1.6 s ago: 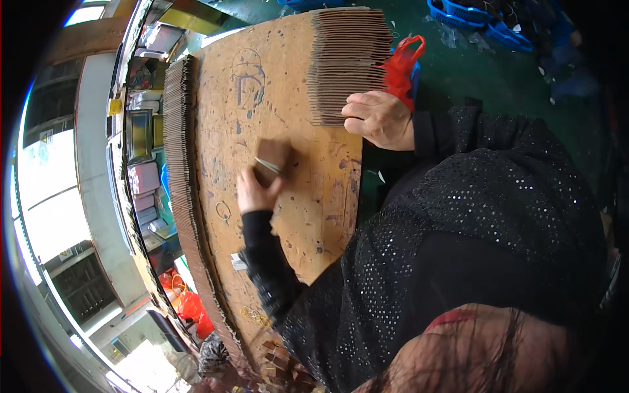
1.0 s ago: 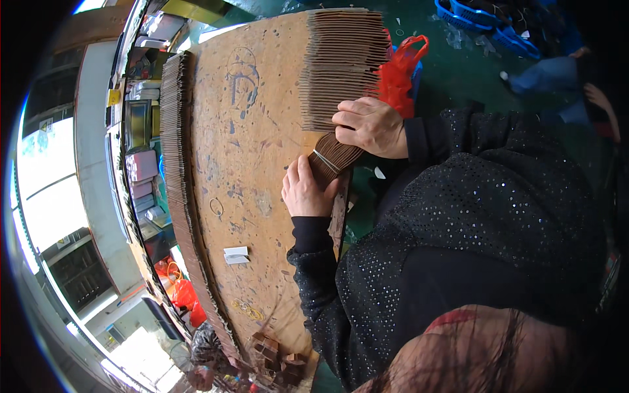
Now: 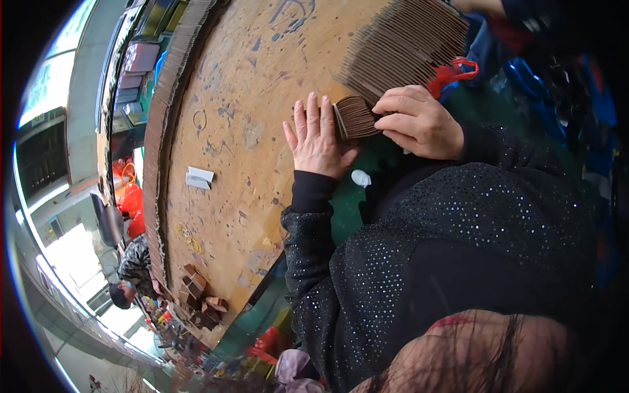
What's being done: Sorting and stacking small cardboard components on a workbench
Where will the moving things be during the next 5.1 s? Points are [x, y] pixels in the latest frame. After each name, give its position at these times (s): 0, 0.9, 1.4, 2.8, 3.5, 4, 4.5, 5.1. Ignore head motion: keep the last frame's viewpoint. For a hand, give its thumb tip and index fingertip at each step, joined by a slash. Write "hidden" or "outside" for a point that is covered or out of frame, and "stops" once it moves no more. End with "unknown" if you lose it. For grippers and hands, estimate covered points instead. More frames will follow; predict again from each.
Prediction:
banded brown cardboard bundle: [354, 118] [349, 136] stops
stack of brown cardboard pieces: hidden [212, 321] [212, 315] [238, 312] [235, 313] [235, 312] [232, 318] [232, 317]
left hand: [359, 146]/[328, 95] [293, 286]/[266, 289] [284, 302]/[264, 308] [234, 265]/[257, 255] [243, 291]/[260, 278] [246, 297]/[253, 282] [236, 300]/[235, 282] [233, 303]/[232, 283]
right hand: [393, 130]/[389, 123] [252, 273]/[242, 275] [226, 304]/[212, 297] [248, 273]/[250, 267] [223, 252]/[227, 251] [188, 140]/[189, 131] [241, 293]/[235, 281] [244, 292]/[235, 282]

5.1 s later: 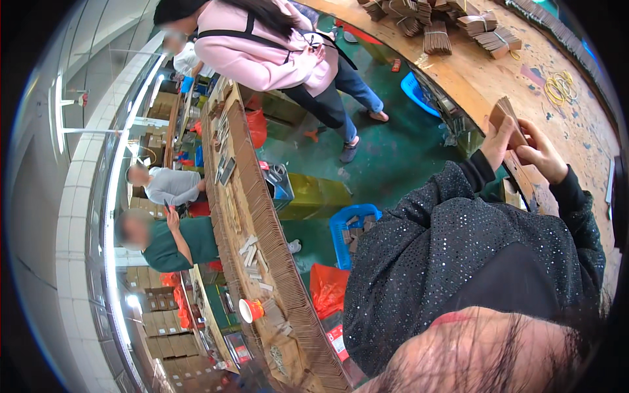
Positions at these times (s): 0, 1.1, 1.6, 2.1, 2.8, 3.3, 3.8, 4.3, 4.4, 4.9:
stack of brown cardboard pieces: [508, 124] [562, 152] [566, 149] [567, 153] [561, 154] stops
few pale grey cardboard strips: [613, 193] [613, 193] [613, 193] [613, 193] [613, 193] [610, 182] [608, 169] stops
left hand: [504, 116]/[516, 118] [546, 191]/[554, 152] [550, 193]/[557, 149] [550, 192]/[558, 151] [517, 162]/[517, 157] [516, 189]/[511, 188] [486, 142]/[484, 143] [484, 135]/[481, 136] [484, 135]/[482, 135] [489, 138]/[485, 140]
right hand: [520, 149]/[514, 122] [568, 170]/[576, 145] [573, 163]/[581, 141] [573, 170]/[584, 145] [587, 265]/[600, 258] [606, 193]/[611, 198] [600, 177]/[606, 184] [602, 187]/[608, 191] [602, 188]/[608, 191] [611, 190]/[614, 191]

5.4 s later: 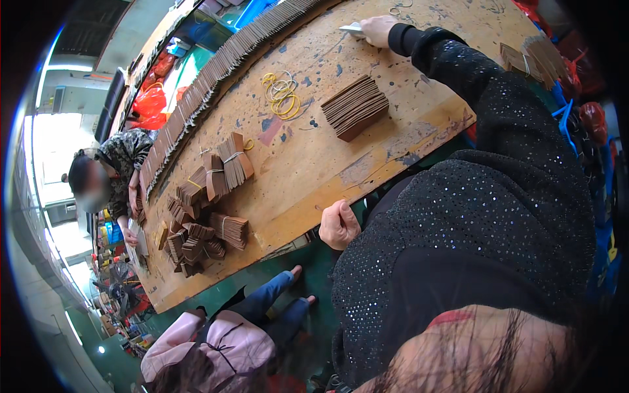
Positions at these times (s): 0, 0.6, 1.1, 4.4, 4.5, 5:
few pale grey cardboard strips: [355, 29] [361, 35] [357, 33] [400, 47] [403, 46] [396, 47]
left hand: [341, 201]/[342, 203] [350, 200]/[351, 201] [351, 201]/[352, 203] [390, 147]/[377, 132] [387, 164]/[376, 152] [370, 216]/[361, 212]
right hand: [366, 36]/[367, 32] [368, 41]/[368, 35] [365, 37]/[368, 32] [395, 56]/[397, 49] [397, 53]/[398, 47] [382, 37]/[380, 34]

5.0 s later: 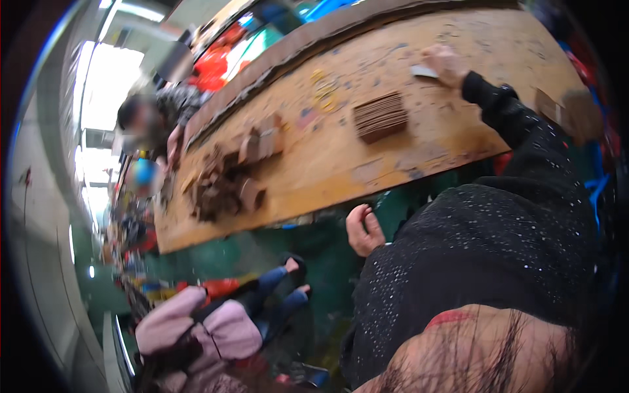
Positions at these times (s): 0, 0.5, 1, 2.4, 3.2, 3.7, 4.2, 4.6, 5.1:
few pale grey cardboard strips: [426, 72] [442, 75] stops
large bunch of grey cardboard strips: hidden hidden hidden [161, 197] [163, 195] [162, 204] [154, 212] [194, 156] [355, 58]
left hand: [367, 214]/[360, 208] [325, 270]/[317, 268] [269, 290]/[253, 290] [174, 198]/[163, 193] [172, 200]/[162, 199] [169, 208]/[163, 209] [162, 214]/[165, 215] [201, 170]/[204, 154] [361, 79]/[352, 60]
right hand: [422, 61]/[421, 57] [325, 240]/[321, 237] [274, 278]/[270, 277] [238, 229]/[235, 225] [244, 228]/[242, 220] [243, 227]/[240, 219] [236, 239]/[228, 234] [292, 274]/[286, 272] [386, 283]/[386, 282]

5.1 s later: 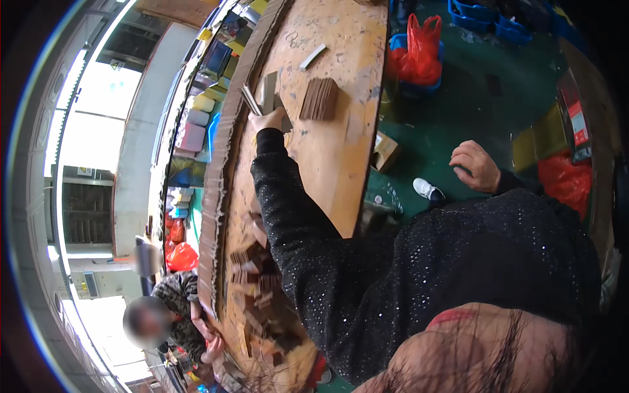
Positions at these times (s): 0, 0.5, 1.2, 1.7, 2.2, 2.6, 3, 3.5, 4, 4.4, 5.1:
large bunch of grey cardboard strips: [265, 100] [284, 75] [290, 86] stops
small stack of grey cardboard strips: hidden hidden hidden [272, 76] [336, 153] [355, 172] [327, 132] [320, 110] [324, 121] [332, 125] [345, 125]
left hand: [281, 106]/[265, 106] [293, 87]/[274, 86] [299, 97]/[273, 93] [299, 87]/[275, 93] [345, 155]/[332, 155] [363, 175]/[345, 177] [331, 137]/[318, 136] [320, 114]/[310, 112] [330, 129]/[323, 125] [335, 129]/[323, 132] [341, 124]/[325, 125]
right hand: [459, 170]/[456, 164] [425, 96]/[421, 92] [293, 79]/[275, 84] [281, 68]/[273, 71] [352, 135]/[355, 149] [360, 158]/[361, 167] [335, 122]/[329, 132] [330, 103]/[324, 102] [327, 107]/[323, 107] [338, 114]/[341, 118] [348, 115]/[352, 120]

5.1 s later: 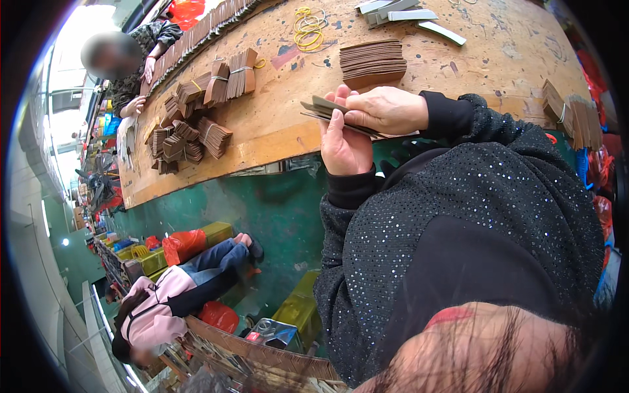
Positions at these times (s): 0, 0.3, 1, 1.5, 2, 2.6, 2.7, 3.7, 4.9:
small stack of grey cardboard strips: [339, 116] [343, 110] [336, 114] [342, 112] [356, 104] [409, 57] [414, 52] [448, 81] [450, 101]
left hand: [336, 112]/[331, 92] [335, 113]/[335, 87] [328, 114]/[327, 90] [320, 120]/[331, 93] [330, 102]/[354, 86] [395, 44]/[415, 50] [392, 38]/[408, 42] [448, 77]/[453, 65] [457, 94]/[458, 82]
right hand: [349, 118]/[356, 117] [349, 106]/[349, 109] [352, 122]/[361, 119] [345, 109]/[348, 114] [367, 124]/[378, 113] [424, 78]/[430, 64] [439, 74]/[442, 53] [465, 123]/[426, 37] [437, 69]/[424, 62]

